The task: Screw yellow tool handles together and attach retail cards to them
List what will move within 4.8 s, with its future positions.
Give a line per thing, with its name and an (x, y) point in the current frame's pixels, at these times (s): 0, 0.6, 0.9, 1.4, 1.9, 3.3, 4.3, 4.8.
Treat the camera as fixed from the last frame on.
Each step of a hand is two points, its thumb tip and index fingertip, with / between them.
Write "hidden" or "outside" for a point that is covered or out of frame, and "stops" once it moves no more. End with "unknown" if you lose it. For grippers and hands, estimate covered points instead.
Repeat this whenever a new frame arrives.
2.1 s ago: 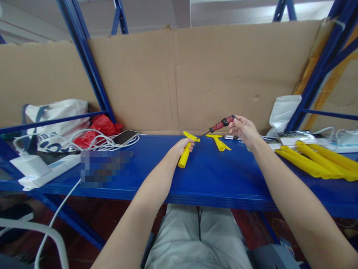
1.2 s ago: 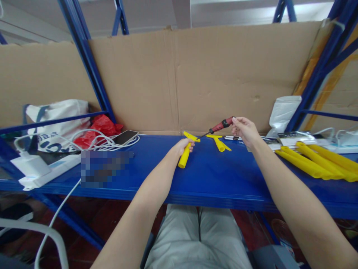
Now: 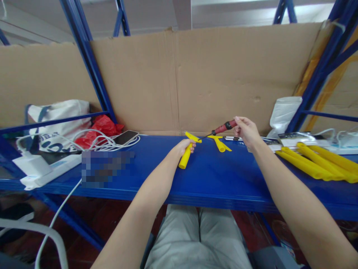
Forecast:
red and black screwdriver: (221, 129) (221, 128) (222, 128) (221, 127) (222, 128) (224, 132) (208, 145) (203, 152)
right hand: (234, 116)/(235, 120) (233, 117)/(237, 121) (234, 116)/(235, 120) (233, 117)/(234, 119) (234, 116)/(239, 120) (236, 120)/(241, 126) (216, 140)/(221, 143) (212, 154)/(218, 155)

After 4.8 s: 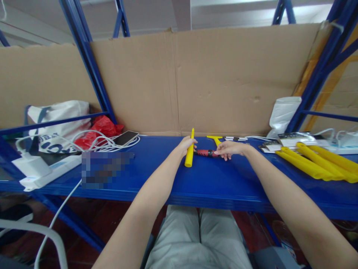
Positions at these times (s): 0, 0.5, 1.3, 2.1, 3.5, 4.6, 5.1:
yellow T-shaped scraper handle: (191, 149) (195, 148) (195, 147) (198, 144) (205, 140) stops
left hand: (197, 143)/(197, 137) (197, 147)/(205, 137) (198, 146)/(205, 138) (201, 146)/(208, 138) (203, 147)/(213, 139) stops
right hand: (212, 154)/(218, 155) (245, 145)/(240, 141) (242, 144)/(240, 142) (234, 142)/(233, 142) (213, 139)/(215, 136) (214, 141)/(214, 142) (213, 140)/(213, 141)

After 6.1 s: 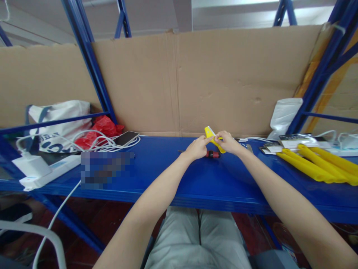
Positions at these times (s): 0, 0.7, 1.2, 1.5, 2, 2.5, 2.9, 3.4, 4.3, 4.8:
yellow T-shaped scraper handle: (206, 139) (206, 139) (206, 138) (206, 139) (206, 137) (204, 138) (204, 138) (205, 138) (199, 147) (200, 150)
left hand: (203, 146)/(214, 138) (203, 146)/(213, 138) (203, 146)/(213, 138) (203, 146)/(213, 138) (202, 144)/(213, 136) (202, 141)/(212, 133) (202, 141)/(213, 134) (204, 143)/(216, 138) (206, 140)/(202, 131) (207, 144)/(204, 135)
right hand: (216, 139)/(215, 141) (215, 140)/(216, 141) (215, 140)/(216, 139) (215, 140)/(217, 138) (215, 140)/(217, 136) (214, 139)/(218, 135) (214, 139)/(218, 135) (216, 137)/(221, 133) (248, 146)/(245, 146) (245, 146)/(242, 146)

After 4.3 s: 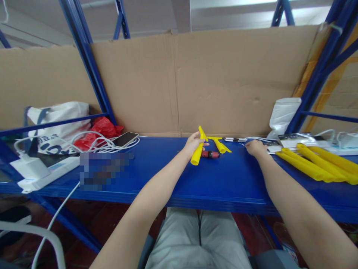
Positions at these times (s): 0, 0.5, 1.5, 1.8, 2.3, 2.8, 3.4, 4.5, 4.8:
red and black screwdriver: (205, 154) (205, 154) (205, 154) (205, 154) (205, 154) (205, 154) (203, 154) (229, 129) (227, 128)
thin metal scraper blade: hidden hidden (212, 130) (212, 130) (211, 129) (204, 127) hidden hidden hidden
left hand: (205, 140)/(201, 131) (206, 144)/(203, 135) (212, 147)/(214, 136) (213, 147)/(214, 137) (212, 147)/(213, 135) (208, 142)/(207, 132) (197, 141)/(194, 133) (199, 145)/(199, 138) (202, 148)/(204, 140)
right hand: (248, 146)/(245, 146) (244, 146)/(241, 146) (215, 136)/(215, 138) (215, 136)/(216, 134) (213, 135)/(211, 134) (213, 135)/(214, 132) (212, 157)/(214, 156) (239, 116)/(244, 122) (238, 116)/(241, 121)

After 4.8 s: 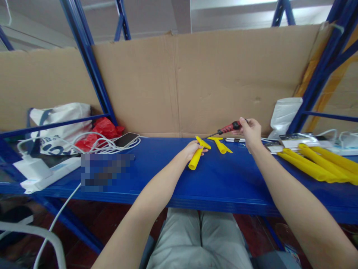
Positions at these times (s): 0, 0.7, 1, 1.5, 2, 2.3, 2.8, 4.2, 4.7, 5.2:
left hand: (202, 148)/(204, 141) (203, 147)/(203, 139) (202, 147)/(200, 139) stops

